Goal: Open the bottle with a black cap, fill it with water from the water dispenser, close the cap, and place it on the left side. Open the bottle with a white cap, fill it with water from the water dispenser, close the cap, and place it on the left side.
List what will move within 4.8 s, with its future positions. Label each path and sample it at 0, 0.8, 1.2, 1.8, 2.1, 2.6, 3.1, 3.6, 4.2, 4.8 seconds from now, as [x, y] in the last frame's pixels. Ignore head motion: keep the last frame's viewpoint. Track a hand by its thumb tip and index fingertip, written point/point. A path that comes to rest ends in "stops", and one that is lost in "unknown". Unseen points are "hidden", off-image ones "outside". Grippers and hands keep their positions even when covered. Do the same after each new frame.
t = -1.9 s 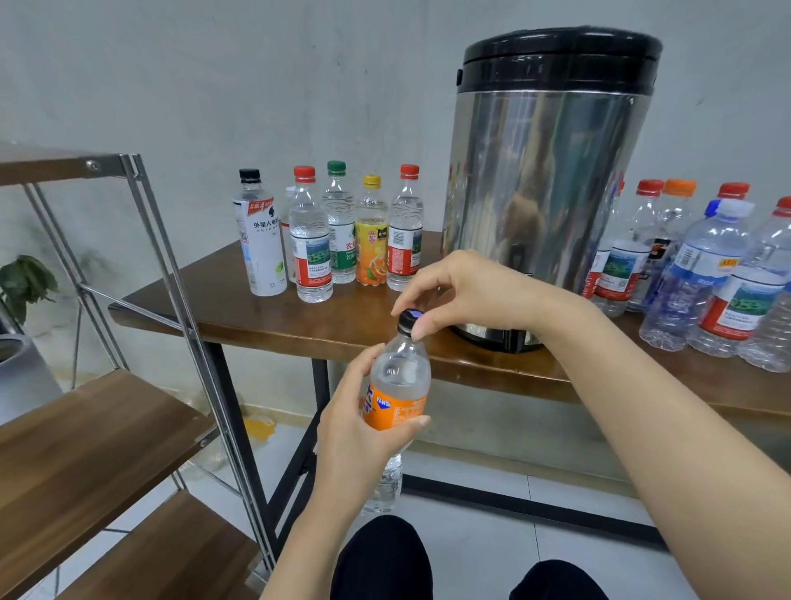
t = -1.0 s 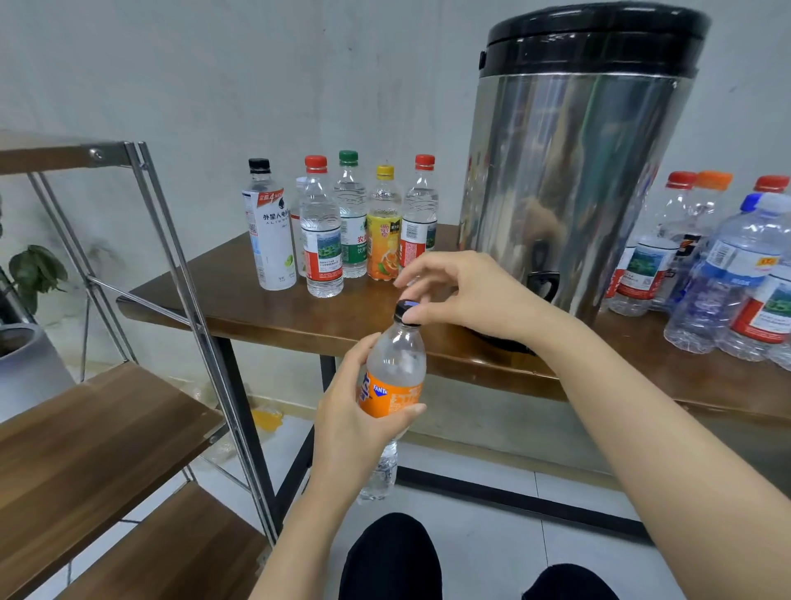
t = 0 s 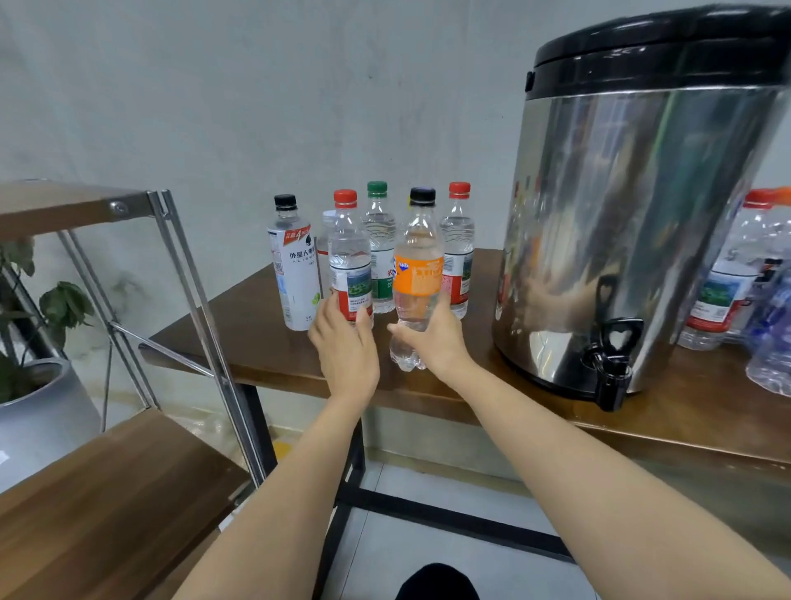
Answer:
clear bottle with orange label: [417, 282] [394, 262] stops
black bottle cap: [423, 195] [393, 186] stops
clear bottle with blue, white and yellow label: [776, 346] [776, 346] [776, 346] [776, 346] [776, 346] [776, 346] [776, 346] [776, 346] [746, 392] [657, 462]
white bottle cap: outside outside outside outside outside outside hidden hidden outside [753, 375]
left hand: [357, 307]/[333, 294] [355, 316]/[337, 308] [353, 315]/[340, 306] [406, 334]/[404, 325] [540, 370]/[555, 353] outside/[785, 373] [774, 397]/[749, 373] [789, 397]/[742, 351] outside/[777, 326] [777, 497]/[705, 406]
right hand: [386, 325]/[421, 290] [380, 299]/[410, 281] [378, 306]/[411, 279] [435, 355]/[436, 333] [600, 417]/[571, 395] outside outside outside outside [714, 371]/[743, 375]

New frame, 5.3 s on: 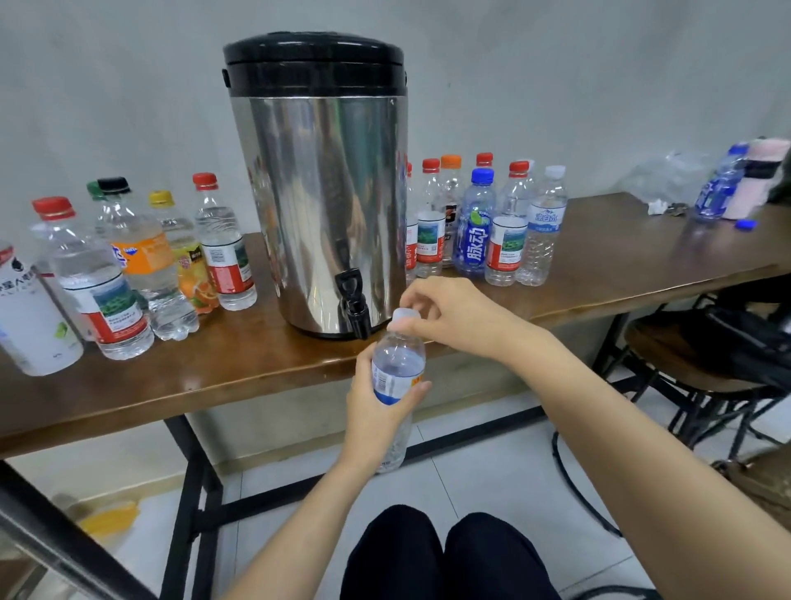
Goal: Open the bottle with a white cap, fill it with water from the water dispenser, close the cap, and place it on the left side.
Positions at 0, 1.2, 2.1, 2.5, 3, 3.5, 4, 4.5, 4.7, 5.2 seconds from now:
clear bottle with blue, white and yellow label: [395, 390] [367, 410] [373, 402] stops
black dispenser tap lever: [349, 283] [349, 283] [348, 281] [350, 286] [369, 311] [373, 304] stops
left hand: [428, 384]/[392, 342] [390, 398]/[359, 361] [395, 383]/[351, 352] stops
right hand: [386, 327]/[402, 314] [412, 324]/[410, 313] [356, 279]/[340, 255] [358, 288]/[343, 278] [369, 331]/[377, 318] [378, 309]/[380, 306] [375, 301]/[380, 309] stops

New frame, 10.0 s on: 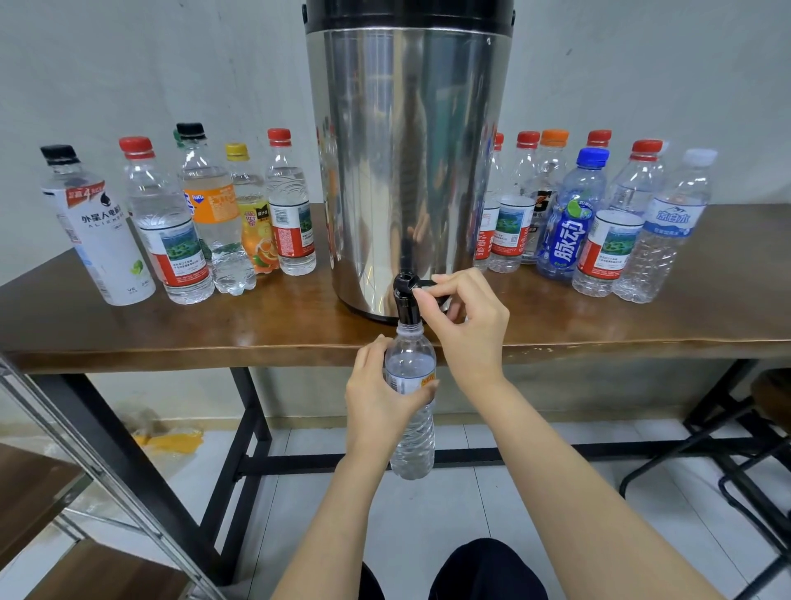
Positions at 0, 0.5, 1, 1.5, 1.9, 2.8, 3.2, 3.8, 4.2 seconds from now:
clear bottle with blue, white and yellow label: [412, 400] [410, 399] [409, 399] [410, 399] [408, 399] [394, 414] [337, 402] [248, 416] [230, 428]
white bottle cap: hidden hidden hidden hidden hidden [468, 328] [403, 244] [211, 319] [181, 331]
black dispenser tap lever: [424, 285] [425, 289] [426, 293] [424, 290] [401, 259] stops
left hand: [435, 381]/[396, 340] [435, 380]/[396, 338] [435, 382]/[399, 338] [434, 382]/[396, 339] [431, 383]/[396, 340] [419, 405]/[387, 359] [371, 385]/[319, 336] [302, 387]/[246, 330] [289, 398]/[234, 342]
right hand: [422, 289]/[430, 297] [423, 298]/[430, 292] [436, 297]/[428, 291] [439, 296]/[428, 289] [384, 244]/[383, 246] [462, 332]/[460, 319] [403, 251]/[395, 227] [254, 316]/[217, 297] [193, 336]/[233, 311]

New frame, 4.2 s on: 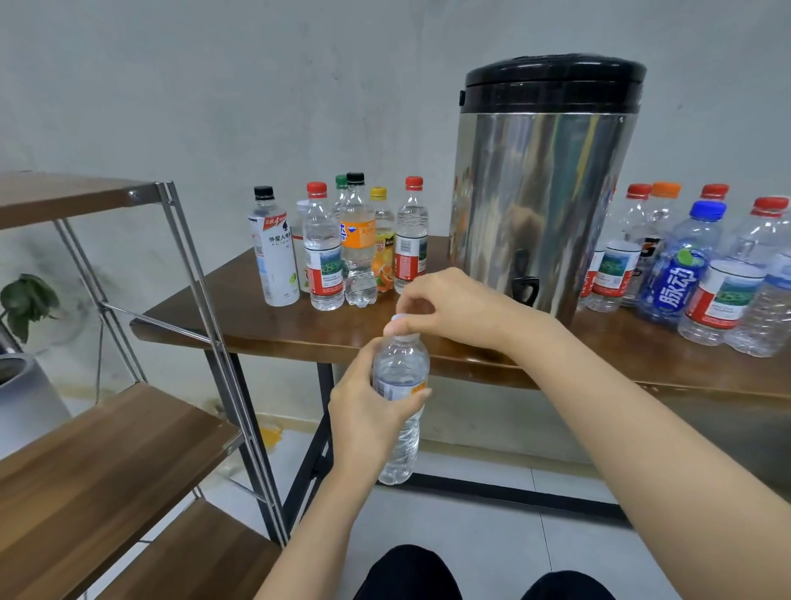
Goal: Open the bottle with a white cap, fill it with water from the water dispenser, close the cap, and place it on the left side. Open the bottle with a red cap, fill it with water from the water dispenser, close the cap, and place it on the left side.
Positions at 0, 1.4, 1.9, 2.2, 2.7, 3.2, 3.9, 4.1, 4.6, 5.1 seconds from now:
clear bottle with blue, white and yellow label: [399, 402] [283, 252] [288, 255] stops
white bottle cap: [400, 323] [270, 188] [281, 201] stops
left hand: [429, 390]/[390, 341] [308, 237]/[261, 211] [325, 288]/[258, 257] [310, 314]/[265, 278] [310, 302]/[268, 270] [318, 321]/[286, 295] [555, 351]/[561, 328] [638, 341]/[633, 325] [658, 334]/[637, 319] [656, 327]/[630, 313]
right hand: [380, 330]/[396, 317] [370, 309]/[375, 293] [371, 312]/[376, 298] [372, 312]/[376, 300] [372, 314]/[373, 302] [377, 324]/[372, 317] [591, 338]/[584, 325] [672, 343]/[669, 328] [742, 313]/[762, 290] [731, 239]/[788, 178]

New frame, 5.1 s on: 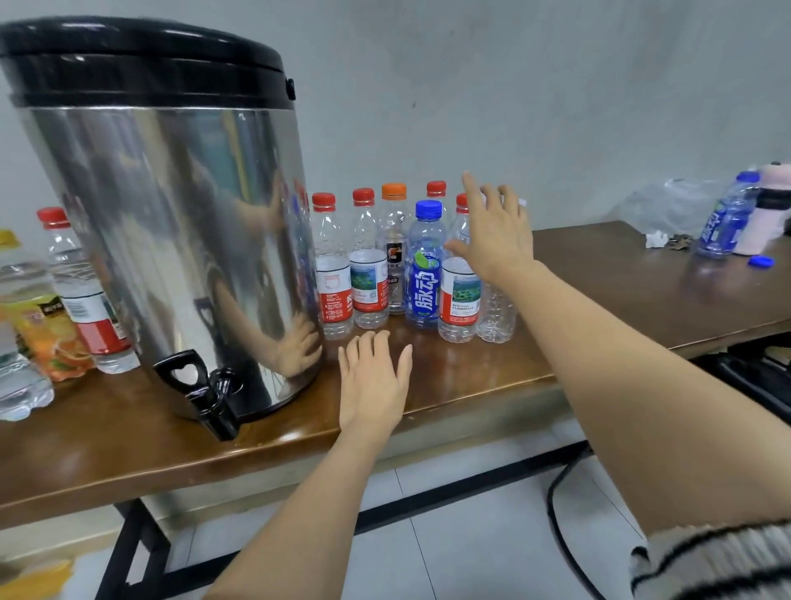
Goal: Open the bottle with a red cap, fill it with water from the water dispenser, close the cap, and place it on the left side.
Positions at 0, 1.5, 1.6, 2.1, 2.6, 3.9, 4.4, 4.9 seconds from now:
clear bottle with red and white label: [461, 272] [269, 505] [258, 517] [252, 527] [228, 557] [249, 515] stops
red bottle cap: [463, 202] [233, 428] [234, 433] [223, 458] [313, 409] [292, 426] stops
black dispenser tap lever: [183, 372] [183, 372] [183, 372] [183, 372] [183, 372] [182, 369] [224, 409] [226, 386]
left hand: [403, 345]/[383, 331] [322, 503]/[252, 434] [311, 512]/[242, 448] [296, 530]/[237, 465] [271, 524]/[215, 492] [283, 496]/[225, 451] [282, 497]/[231, 456] [282, 496]/[230, 454]
right hand: [446, 239]/[472, 173] [196, 415]/[296, 403] [197, 423]/[289, 419] [210, 473]/[227, 435] [312, 412]/[314, 389] [178, 374]/[166, 337] [233, 417]/[227, 418] [230, 393]/[239, 384]

